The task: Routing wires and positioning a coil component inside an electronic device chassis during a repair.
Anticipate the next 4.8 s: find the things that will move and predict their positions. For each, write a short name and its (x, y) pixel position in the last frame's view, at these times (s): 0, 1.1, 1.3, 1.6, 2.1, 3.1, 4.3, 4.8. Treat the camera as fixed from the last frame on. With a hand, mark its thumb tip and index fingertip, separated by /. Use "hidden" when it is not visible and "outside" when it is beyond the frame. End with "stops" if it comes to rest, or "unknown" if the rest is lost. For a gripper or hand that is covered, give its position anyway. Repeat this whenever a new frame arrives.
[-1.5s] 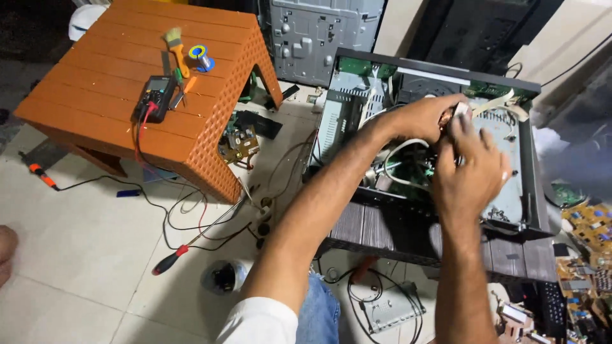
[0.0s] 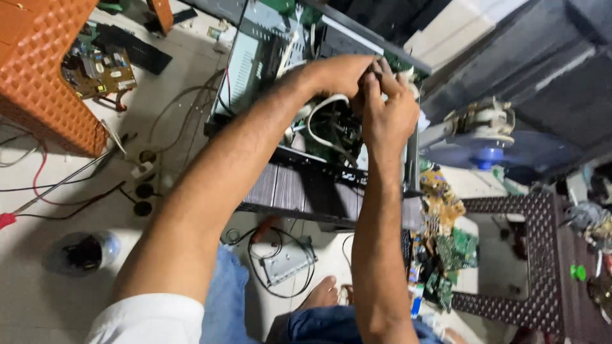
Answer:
small gray piece of sandpaper: (382, 67) (380, 85) (382, 83) (385, 81) (389, 75) (389, 82) (390, 72) (386, 68)
left hand: (358, 91)/(379, 76) (356, 97)/(385, 72) (357, 98)/(389, 69) (359, 99)/(391, 53) (363, 91)/(388, 76) (361, 93)/(391, 76) (357, 103)/(386, 77) (361, 100)/(382, 60)
right hand: (370, 79)/(374, 76) (368, 98)/(379, 79) (372, 96)/(376, 81) (372, 97)/(382, 76) (373, 92)/(380, 76) (370, 97)/(377, 79) (374, 89)/(382, 72) (367, 88)/(379, 61)

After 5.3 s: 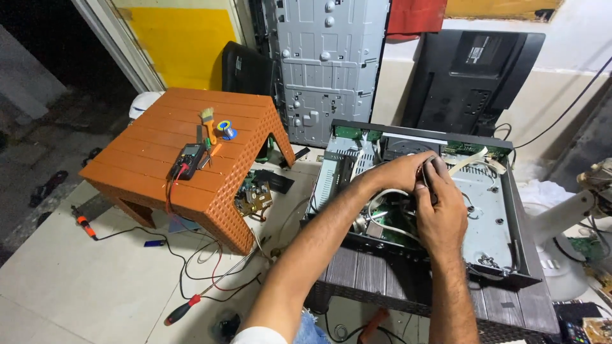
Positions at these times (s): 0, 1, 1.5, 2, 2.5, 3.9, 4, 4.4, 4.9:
copper coil with metal core: (426, 173) (436, 172) (429, 174) (434, 172) (431, 176) (426, 178) (430, 178) (439, 177) (438, 178)
small gray piece of sandpaper: (435, 166) (437, 178) (445, 162) (443, 187) (447, 168) (442, 168) (447, 164) (443, 182) (444, 183)
right hand: (418, 188)/(426, 164) (427, 190)/(430, 173) (436, 173)/(439, 156) (431, 204)/(434, 184) (440, 182)/(444, 166) (430, 183)/(437, 167) (438, 179)/(441, 164) (432, 192)/(439, 173) (432, 197)/(438, 181)

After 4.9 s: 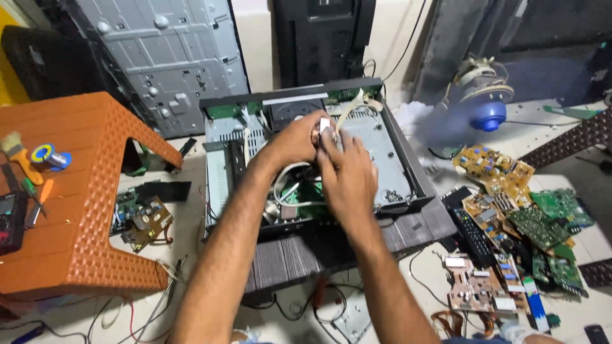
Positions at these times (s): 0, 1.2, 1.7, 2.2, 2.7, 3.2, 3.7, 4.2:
small gray piece of sandpaper: (328, 138) (334, 116) (326, 140) (323, 113) (326, 144) (324, 114) (323, 136) (323, 117)
right hand: (321, 156)/(323, 137) (328, 132)/(329, 112) (322, 158)/(321, 136) (318, 132)/(319, 112) (321, 163)/(319, 142) (320, 131)/(319, 113) (318, 156)/(316, 132) (315, 136)/(317, 118)

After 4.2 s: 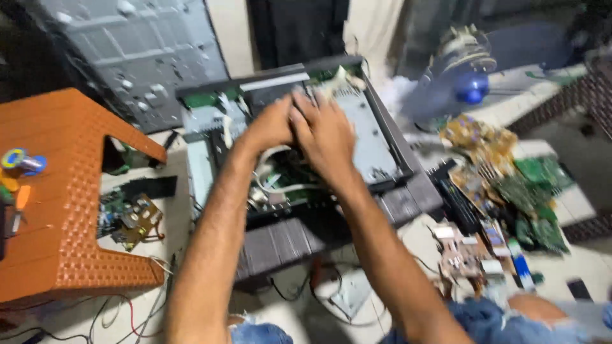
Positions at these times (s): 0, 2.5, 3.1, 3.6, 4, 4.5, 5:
black smartphone: (580, 290) (580, 290) (526, 343) outside (588, 305) (610, 266) (568, 261)
left hand: (306, 133)/(304, 102) (319, 140)/(310, 94) (318, 135)/(310, 87) (315, 136)/(306, 89) (317, 135)/(309, 89) (317, 132)/(308, 86) (320, 133)/(310, 91)
right hand: (294, 116)/(295, 98) outside (500, 326)/outside (500, 329)/(498, 334) (545, 300)/(551, 272) (551, 270)/(571, 244) (502, 267)/(520, 236)

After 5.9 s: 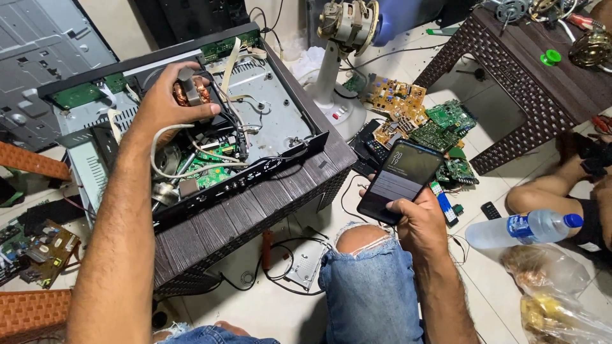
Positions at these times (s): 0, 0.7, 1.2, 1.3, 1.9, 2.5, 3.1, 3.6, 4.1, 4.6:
black smartphone: (401, 182) (400, 182) (398, 183) (398, 183) (402, 181) (415, 194) (407, 236) (409, 249) (413, 256) (411, 255)
right hand: (395, 210)/(391, 177) (395, 210)/(391, 176) (395, 211)/(390, 178) (395, 212)/(391, 178) (399, 208)/(399, 178) (414, 211)/(417, 194) (408, 246)/(405, 239) (431, 247)/(412, 242) (438, 251)/(420, 252) (431, 254)/(424, 260)

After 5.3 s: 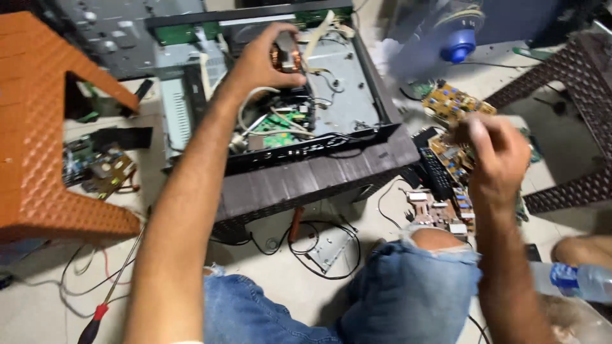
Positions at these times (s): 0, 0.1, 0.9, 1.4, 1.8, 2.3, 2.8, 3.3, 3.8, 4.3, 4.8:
copper coil with metal core: (286, 54) (282, 53) (275, 59) (288, 64) (287, 54) (286, 65) (286, 65) (288, 63) (286, 63) (286, 61) (285, 68)
small gray piece of sandpaper: hidden hidden (285, 50) (290, 35) (284, 47) (285, 29) stops
left hand: (300, 86)/(296, 32) (297, 86)/(293, 32) (297, 86)/outside (303, 88)/outside (301, 84)/outside (301, 93)/(285, 31) (303, 92)/(286, 49) (302, 89)/outside (303, 89)/outside (301, 89)/outside (296, 88)/(287, 41)
right hand: (468, 130)/(461, 127) (399, 79)/(394, 86) (273, 68)/(273, 47) (279, 47)/(291, 48) (282, 68)/(291, 44) (276, 45)/(294, 42) (281, 42)/(298, 45) (282, 43)/(296, 30) (285, 42)/(292, 33) (283, 48)/(296, 41) (279, 53)/(287, 45)

